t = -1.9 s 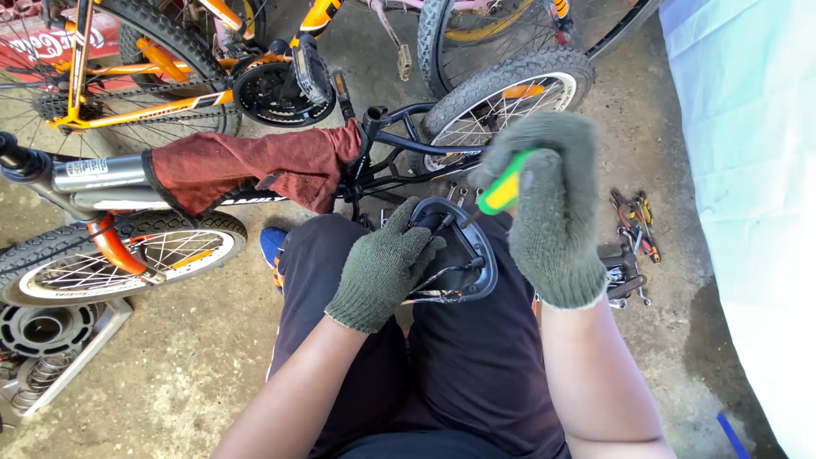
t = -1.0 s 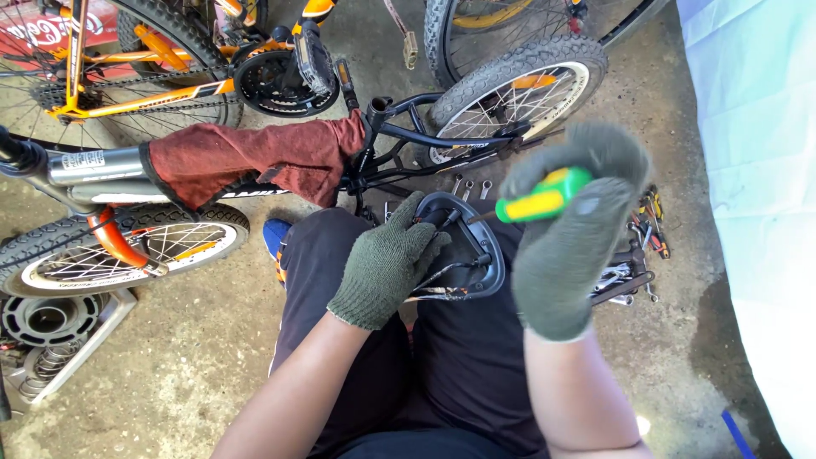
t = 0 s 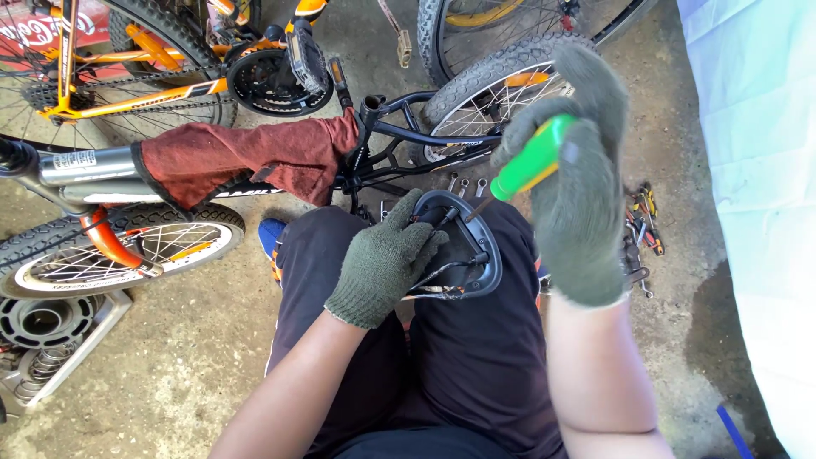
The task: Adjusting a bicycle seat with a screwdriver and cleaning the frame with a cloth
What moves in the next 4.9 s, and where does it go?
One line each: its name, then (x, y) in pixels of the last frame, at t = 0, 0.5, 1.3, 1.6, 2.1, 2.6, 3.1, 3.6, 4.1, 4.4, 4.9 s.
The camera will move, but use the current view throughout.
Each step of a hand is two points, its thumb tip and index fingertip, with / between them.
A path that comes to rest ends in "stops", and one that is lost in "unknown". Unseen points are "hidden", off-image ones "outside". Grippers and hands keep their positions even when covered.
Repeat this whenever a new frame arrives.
green and yellow screwdriver: (518, 176) (506, 177) (506, 170) (496, 188) (499, 166) (515, 180) (527, 181) (530, 171) (546, 183) (540, 183) (519, 213)
left hand: (436, 243)/(424, 236) (435, 241)/(423, 236) (436, 246)/(426, 237) (434, 244)/(425, 233) (436, 244)/(426, 236) (438, 248)/(430, 241) (440, 244)/(431, 237) (443, 243)/(436, 233) (439, 244)/(436, 230) (440, 246)/(437, 231) (432, 244)/(435, 224)
right hand: (566, 125)/(567, 51) (503, 114)/(510, 116) (535, 121)/(500, 133) (522, 132)/(507, 129) (514, 123)/(496, 84) (523, 131)/(505, 148) (573, 157)/(549, 90) (540, 111)/(526, 156) (595, 151)/(564, 96) (559, 159)/(529, 169) (544, 173)/(523, 176)

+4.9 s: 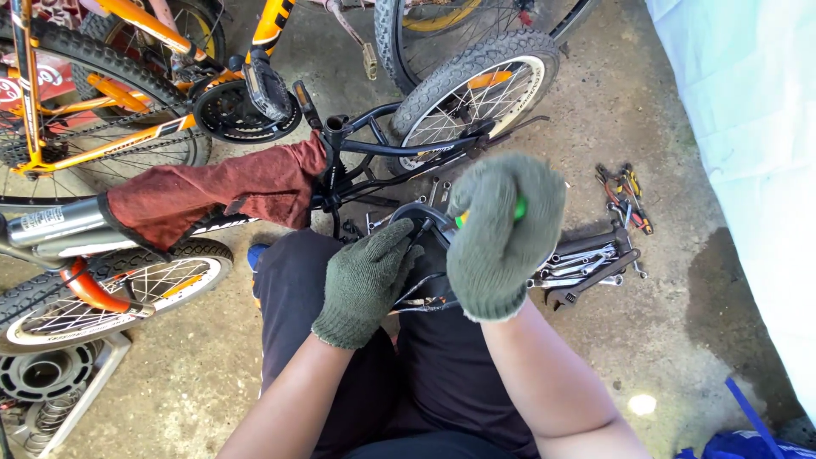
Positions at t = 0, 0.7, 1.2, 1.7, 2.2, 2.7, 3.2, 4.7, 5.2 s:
green and yellow screwdriver: (474, 218) (471, 184) (473, 191) (472, 184) (466, 196) (446, 202) (464, 184) (488, 192) (497, 203)
right hand: (493, 176)/(473, 181) (459, 105)/(461, 117) (496, 147)/(468, 110) (482, 119)/(479, 119) (482, 169)/(448, 114) (435, 145)/(426, 171) (475, 133)/(432, 121) (476, 144)/(481, 170) (541, 176)/(524, 114)

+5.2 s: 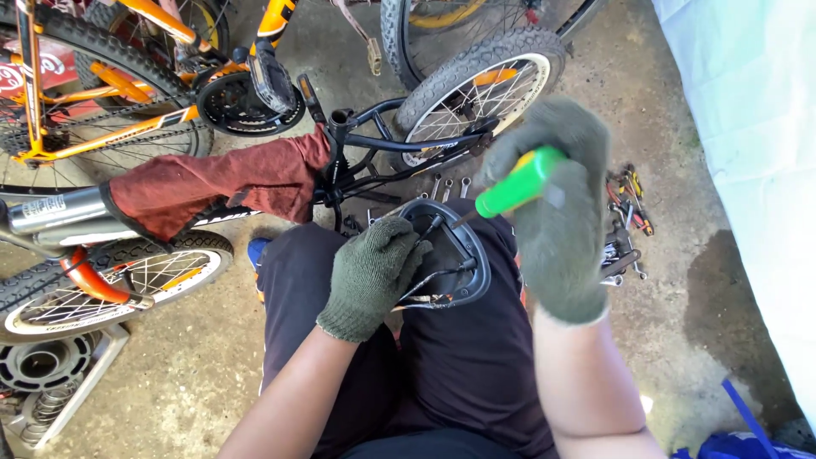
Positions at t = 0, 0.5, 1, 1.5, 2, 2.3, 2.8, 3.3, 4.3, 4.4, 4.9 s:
green and yellow screwdriver: (506, 193) (484, 185) (504, 199) (484, 181) (494, 195) (480, 185) (482, 190) (445, 194) (466, 190) stops
right hand: (551, 166)/(536, 104) (466, 132)/(480, 143) (544, 177)/(537, 125) (468, 126)/(479, 133) (527, 126)/(527, 124) (502, 142)/(474, 168) (516, 125)/(474, 153) (435, 161)/(400, 157) (471, 119)/(465, 142) (474, 121)/(437, 87) (437, 151)/(433, 150)

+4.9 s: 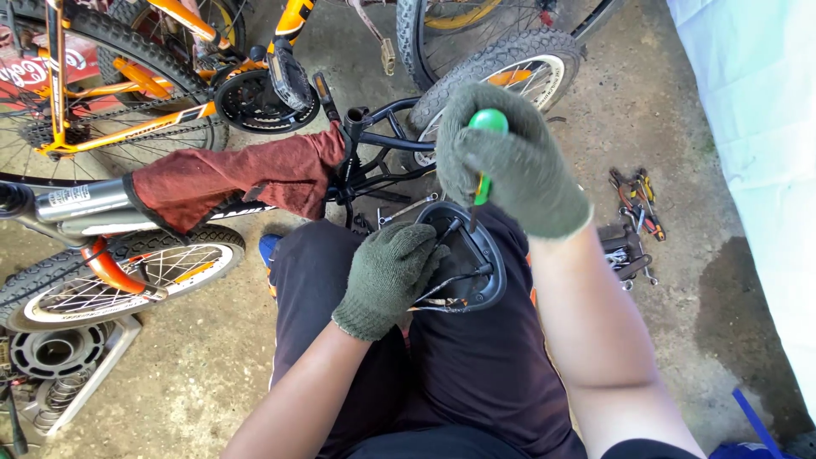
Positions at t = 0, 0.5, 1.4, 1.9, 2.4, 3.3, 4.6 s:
green and yellow screwdriver: (483, 182) (524, 240) (506, 207) (503, 224) (509, 182) (501, 205) (501, 217)
right hand: (459, 146)/(454, 145) (558, 216)/(568, 209) (485, 166)/(492, 171) (531, 175)/(526, 178) (503, 149)/(514, 151) (520, 157)/(469, 134) (535, 162)/(526, 162)

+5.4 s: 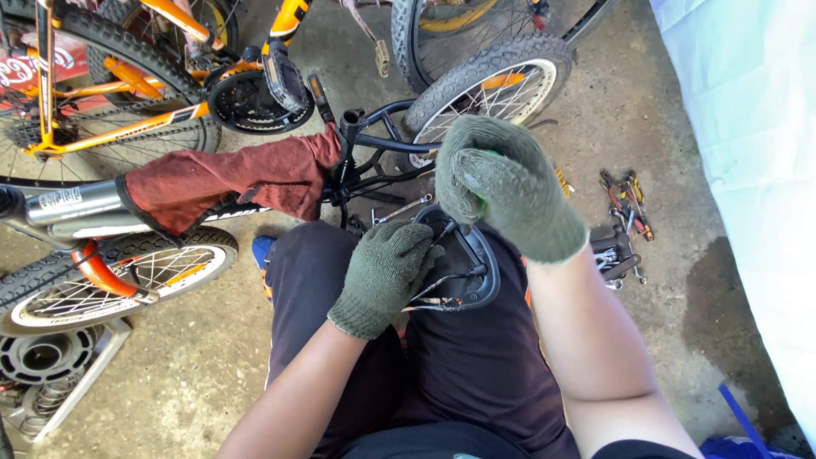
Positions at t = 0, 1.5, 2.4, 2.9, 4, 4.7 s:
green and yellow screwdriver: (482, 208) (518, 220) (480, 194) (491, 201) (387, 229) (514, 170)
black bicycle saddle: (450, 261) (441, 259) (447, 263) (450, 262) (478, 260) (449, 260)
right hand: (455, 166)/(459, 183) (489, 189)/(496, 187) (457, 131)/(465, 151) (494, 135)/(488, 157) (342, 218)/(359, 200) (510, 162)/(532, 93)

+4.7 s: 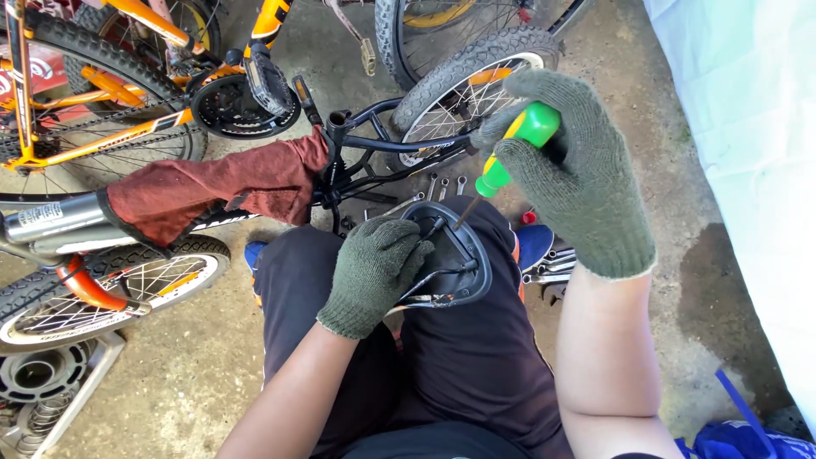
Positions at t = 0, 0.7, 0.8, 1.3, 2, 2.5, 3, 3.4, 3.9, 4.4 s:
green and yellow screwdriver: (501, 166) (473, 186) (470, 183) (476, 195) (487, 189) (492, 193) (483, 187) (477, 186) (482, 186) (479, 207)
right hand: (497, 158)/(516, 87) (470, 195)/(467, 136) (464, 196)/(454, 143) (453, 207)/(466, 156) (496, 184)/(505, 136) (497, 198)/(509, 152) (470, 175)/(480, 132) (484, 160)/(479, 121) (476, 170)/(505, 128) (476, 215)/(495, 189)

